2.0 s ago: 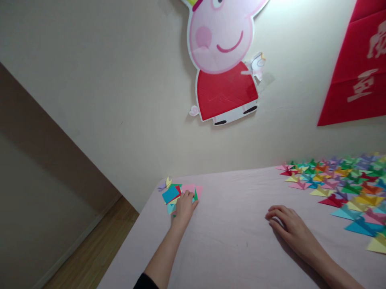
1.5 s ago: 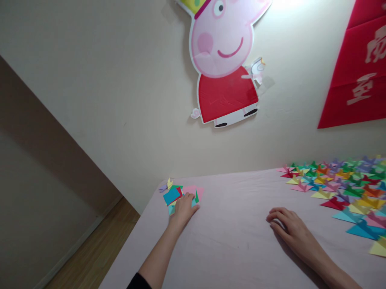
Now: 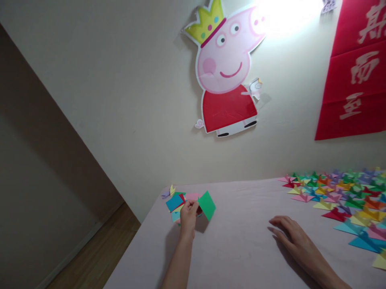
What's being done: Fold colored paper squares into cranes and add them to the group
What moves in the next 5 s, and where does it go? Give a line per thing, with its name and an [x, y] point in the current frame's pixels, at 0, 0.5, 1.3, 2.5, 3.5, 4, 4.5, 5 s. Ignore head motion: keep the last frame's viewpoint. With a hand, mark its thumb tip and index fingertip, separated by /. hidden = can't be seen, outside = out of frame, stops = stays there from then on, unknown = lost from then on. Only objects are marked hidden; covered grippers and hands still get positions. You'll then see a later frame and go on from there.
green origami paper square: [207, 206] [245, 229] [254, 245] [256, 242] stops
left hand: [197, 201]/[196, 206] [234, 231]/[226, 224] [256, 285]/[259, 257] [269, 286]/[258, 254] [270, 281]/[260, 254] [269, 279]/[260, 254] [269, 279]/[260, 255] [279, 282]/[263, 250]
right hand: [273, 229]/[271, 225] [260, 247]/[246, 241] [255, 236]/[257, 239] [252, 232]/[253, 235] [253, 232]/[254, 237] [261, 245]/[253, 237] [276, 239]/[266, 230] [265, 243]/[259, 238]

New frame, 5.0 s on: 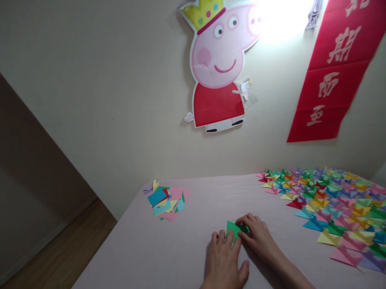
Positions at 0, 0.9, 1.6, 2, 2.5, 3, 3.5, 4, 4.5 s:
green origami paper square: [235, 230] [233, 237] [237, 243] [238, 235] [237, 233] [237, 231] stops
left hand: [251, 263]/[240, 237] [227, 272]/[220, 242] [238, 271]/[238, 254] [253, 281]/[237, 238] [241, 261]/[236, 233] [238, 251]/[239, 235] [250, 268]/[242, 237] stops
right hand: [242, 231]/[237, 227] [244, 237]/[235, 230] [259, 251]/[241, 245] [251, 243]/[247, 249] [246, 231]/[247, 236] [246, 228]/[246, 234] [247, 228]/[246, 233] [248, 226]/[246, 230] [248, 233]/[243, 232]

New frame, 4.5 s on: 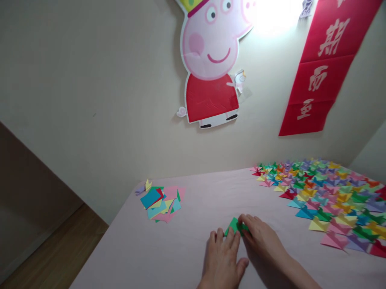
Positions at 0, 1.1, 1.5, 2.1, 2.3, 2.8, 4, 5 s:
green origami paper square: [235, 226] [237, 228] [237, 228] [238, 241] [235, 242] [231, 238] stops
left hand: [251, 261]/[239, 233] [236, 258]/[226, 238] [225, 247]/[221, 224] [230, 259]/[240, 255] [227, 261]/[234, 252] outside/[236, 248] outside/[236, 246] outside/[235, 250]
right hand: [245, 228]/[240, 227] [260, 234]/[249, 226] [256, 235]/[247, 224] [257, 251]/[246, 253] [246, 242]/[246, 248] [237, 227]/[237, 232] [237, 227]/[237, 231] [241, 242]/[233, 232]

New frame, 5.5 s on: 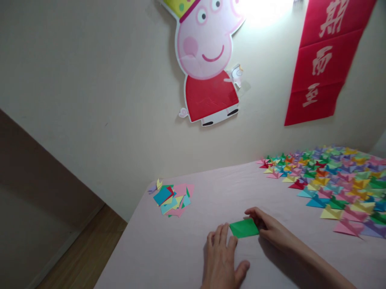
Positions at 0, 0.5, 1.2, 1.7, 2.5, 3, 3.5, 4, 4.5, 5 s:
green origami paper square: [244, 229] [241, 244] [243, 239] [240, 232] [242, 232] [242, 234] [242, 233] [243, 233] [242, 234] [253, 239]
left hand: [249, 263]/[237, 236] [239, 238]/[245, 227] [234, 255]/[240, 253] [256, 275]/[247, 242] [261, 281]/[245, 240] [258, 277]/[245, 239] [264, 283]/[247, 242] [262, 278]/[248, 242] [248, 273]/[236, 249] [258, 258]/[237, 225]
right hand: [261, 235]/[245, 218] [258, 260]/[236, 247] [259, 245]/[252, 251] [248, 229]/[249, 232] [247, 226]/[242, 230] [247, 228]/[242, 230] [249, 228]/[241, 230] [249, 236]/[243, 229] [261, 238]/[246, 225] [263, 244]/[245, 219]

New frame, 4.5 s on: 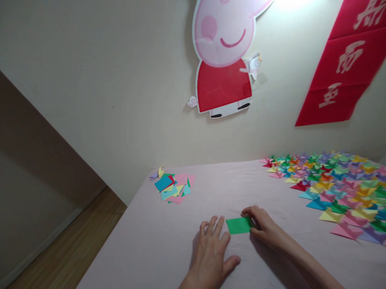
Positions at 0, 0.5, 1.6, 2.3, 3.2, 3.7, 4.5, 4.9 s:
green origami paper square: [239, 226] [250, 231] [234, 218] [236, 222] [233, 223] [233, 223] [239, 212] [240, 216]
left hand: [241, 261]/[232, 238] [252, 249]/[235, 217] [231, 216]/[223, 208] [238, 225]/[226, 203] [233, 221]/[234, 221] [235, 221]/[234, 223] [238, 219]/[238, 229] [234, 218]/[235, 228]
right hand: [257, 231]/[243, 218] [259, 237]/[243, 213] [244, 219]/[239, 207] [246, 218]/[242, 220] [241, 222]/[238, 225] [241, 222]/[241, 227] [246, 219]/[245, 224] [247, 223]/[239, 216]

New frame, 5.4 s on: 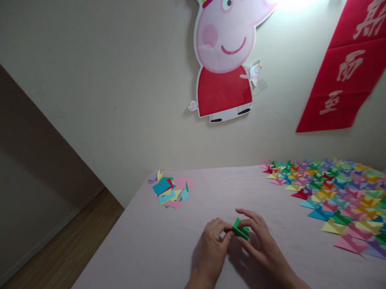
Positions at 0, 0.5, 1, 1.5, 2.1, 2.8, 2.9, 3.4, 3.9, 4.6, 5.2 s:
green origami paper square: [241, 230] [239, 235] [235, 233] [237, 237] [243, 229] stops
left hand: [230, 230]/[236, 234] [235, 231]/[235, 236] [238, 233]/[237, 236] [237, 238]/[237, 244] [248, 254]/[248, 240] [246, 256]/[247, 234] [246, 257]/[247, 235] [248, 259]/[246, 240] [251, 260]/[249, 236] stops
right hand: [240, 236]/[238, 229] [241, 230]/[244, 238] [239, 230]/[240, 236] [237, 230]/[239, 238] [244, 220]/[243, 223] [252, 229]/[248, 233] [251, 229]/[248, 234] [246, 224]/[249, 230] [246, 225]/[247, 229] [249, 226]/[249, 225] [254, 229]/[246, 223]

